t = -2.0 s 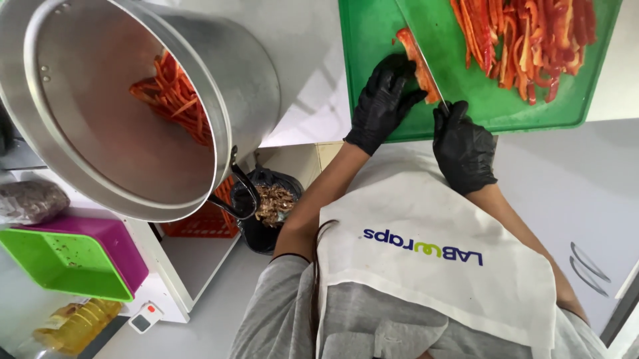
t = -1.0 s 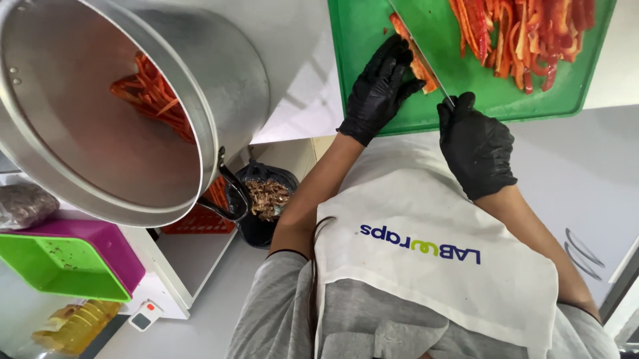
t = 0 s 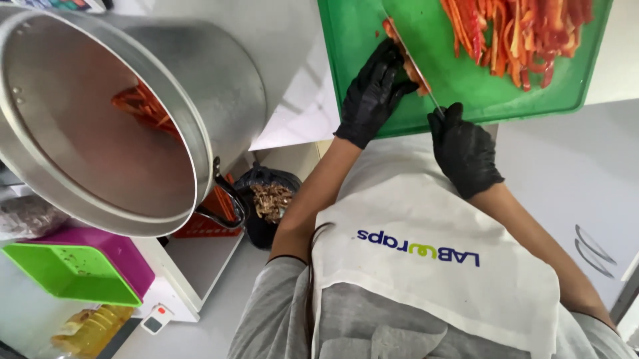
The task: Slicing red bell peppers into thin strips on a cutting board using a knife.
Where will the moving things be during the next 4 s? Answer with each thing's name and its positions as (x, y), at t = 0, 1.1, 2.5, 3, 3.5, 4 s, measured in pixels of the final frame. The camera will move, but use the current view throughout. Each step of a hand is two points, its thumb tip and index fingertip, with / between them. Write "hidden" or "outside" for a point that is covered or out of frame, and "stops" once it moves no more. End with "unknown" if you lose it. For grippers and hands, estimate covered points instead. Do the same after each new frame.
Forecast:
kitchen knife with black handle: (417, 70) (483, 70) (450, 108) (438, 88) (472, 83) (597, 65)
narrow red bell pepper piece: (407, 58) (423, 67) (428, 68) (425, 74) (419, 76) (488, 45)
left hand: (407, 77)/(398, 44) (427, 88)/(420, 59) (424, 90)/(426, 66) (426, 97)/(428, 78) (423, 91)/(418, 69) (483, 73)/(485, 38)
right hand: (429, 112)/(451, 97) (488, 111)/(507, 112) (470, 156)/(482, 149) (452, 130)/(479, 115) (478, 137)/(500, 131) (556, 129)/(572, 123)

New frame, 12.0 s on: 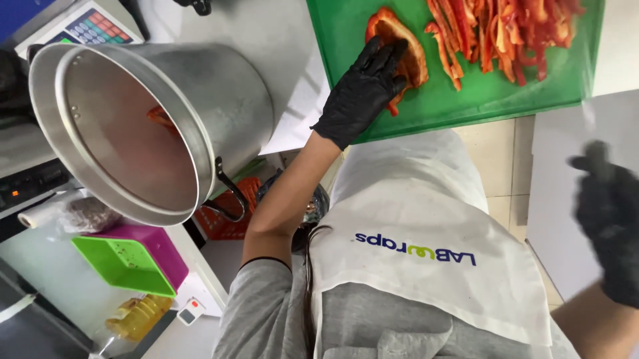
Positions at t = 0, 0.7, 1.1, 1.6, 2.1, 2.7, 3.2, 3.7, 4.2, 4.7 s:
kitchen knife with black handle: (587, 90) (419, 76) (428, 98) (416, 73) (428, 87) (396, 50) (425, 93) (430, 47) (405, 68) (415, 70)
large red bell pepper section: (399, 55) (392, 56) (391, 56) (392, 54) (389, 56) (387, 58) (387, 58) (394, 57) (380, 59) (399, 60)
left hand: (399, 86)/(401, 60) (398, 87)/(400, 54) (391, 88)/(400, 74) (393, 91)/(400, 69) (395, 88)/(400, 75) (396, 86)/(405, 67) (396, 90)/(400, 74) (391, 87)/(403, 67) (387, 75)/(391, 57) (403, 80)/(409, 65)
right hand: (575, 179)/(564, 162) (440, 140)/(443, 127) (450, 167)/(442, 137) (441, 142)/(435, 118) (447, 153)/(443, 147) (414, 111)/(422, 108) (447, 162)/(440, 135) (440, 117)/(446, 99) (436, 126)/(441, 109) (437, 132)/(446, 112)

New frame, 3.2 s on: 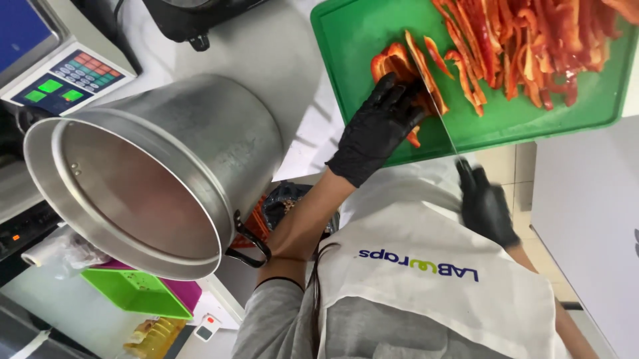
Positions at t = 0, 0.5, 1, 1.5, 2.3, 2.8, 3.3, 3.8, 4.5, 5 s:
kitchen knife with black handle: (439, 115) (448, 80) (423, 100) (432, 99) (469, 116) (446, 97) (442, 90) (436, 63) (448, 100) (434, 57)
large red bell pepper section: (402, 88) (409, 85) (396, 91) (415, 91) (422, 90) stops
left hand: (412, 119)/(416, 104) (407, 114)/(418, 95) (403, 107)/(407, 88) (420, 110)/(426, 96) (421, 114)/(430, 95) (418, 108)/(428, 91) (421, 108)/(429, 89) (423, 110)/(430, 93) stops
right hand: (463, 184)/(456, 157) (460, 149)/(465, 130) (456, 157)/(460, 140) (456, 162)/(465, 142) (485, 172)/(477, 143) (474, 156)/(475, 134) (466, 151)/(468, 137) (467, 135)/(460, 121) (478, 165)/(487, 155) (466, 128)/(469, 118)

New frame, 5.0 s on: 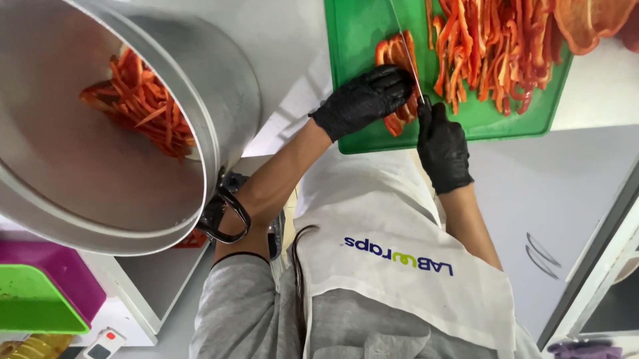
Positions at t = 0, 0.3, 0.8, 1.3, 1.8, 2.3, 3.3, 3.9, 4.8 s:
kitchen knife with black handle: (409, 60) (408, 68) (440, 76) (414, 100) (414, 83) (423, 115) (398, 85) (386, 61) (410, 110)
large red bell pepper section: (397, 84) (393, 94) (393, 83) (391, 87) (393, 84) (394, 90) (382, 80) (377, 77) (386, 80)
left hand: (394, 102)/(407, 88) (399, 103)/(409, 88) (377, 105)/(405, 88) (380, 105)/(405, 89) (381, 108)/(403, 92) (381, 109)/(404, 95) (383, 120)/(386, 87) (379, 120)/(386, 87) (385, 122)/(390, 90)
right hand: (427, 127)/(429, 119) (430, 139)/(428, 120) (443, 146)/(439, 140) (428, 159)/(436, 151) (428, 143)/(424, 125) (435, 173)/(430, 157) (417, 156)/(415, 122) (415, 125)/(400, 89) (431, 180)/(430, 151)

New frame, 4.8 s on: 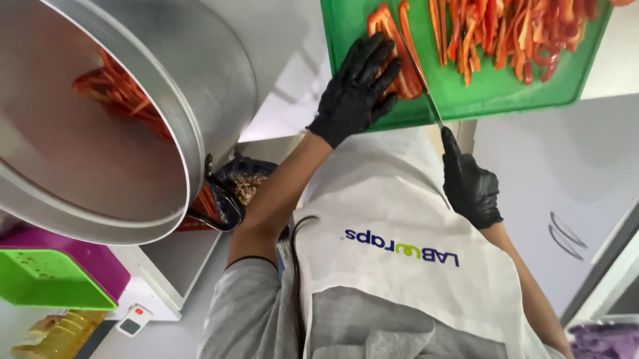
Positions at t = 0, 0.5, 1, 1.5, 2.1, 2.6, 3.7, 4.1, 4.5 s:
kitchen knife with black handle: (424, 85) (413, 73) (395, 31) (418, 86) (480, 92) (578, 88) (398, 61) (422, 99) (410, 96)
large red bell pepper section: (395, 53) (396, 59) (392, 66) (396, 65) (400, 86) (400, 86) (393, 78) (392, 72) (397, 73)
left hand: (396, 100)/(400, 63) (396, 99)/(402, 65) (399, 113)/(405, 68) (400, 115)/(404, 71) (384, 31)/outside (485, 9)/outside (393, 118)/(401, 88) (393, 120)/(401, 87) (395, 115)/(404, 85)
right hand: (447, 160)/(446, 130) (436, 145)/(432, 112) (424, 106)/(415, 64) (438, 165)/(440, 131) (471, 173)/(487, 142) (522, 169)/(564, 144) (415, 123)/(428, 128) (437, 149)/(447, 146) (423, 147)/(437, 147)

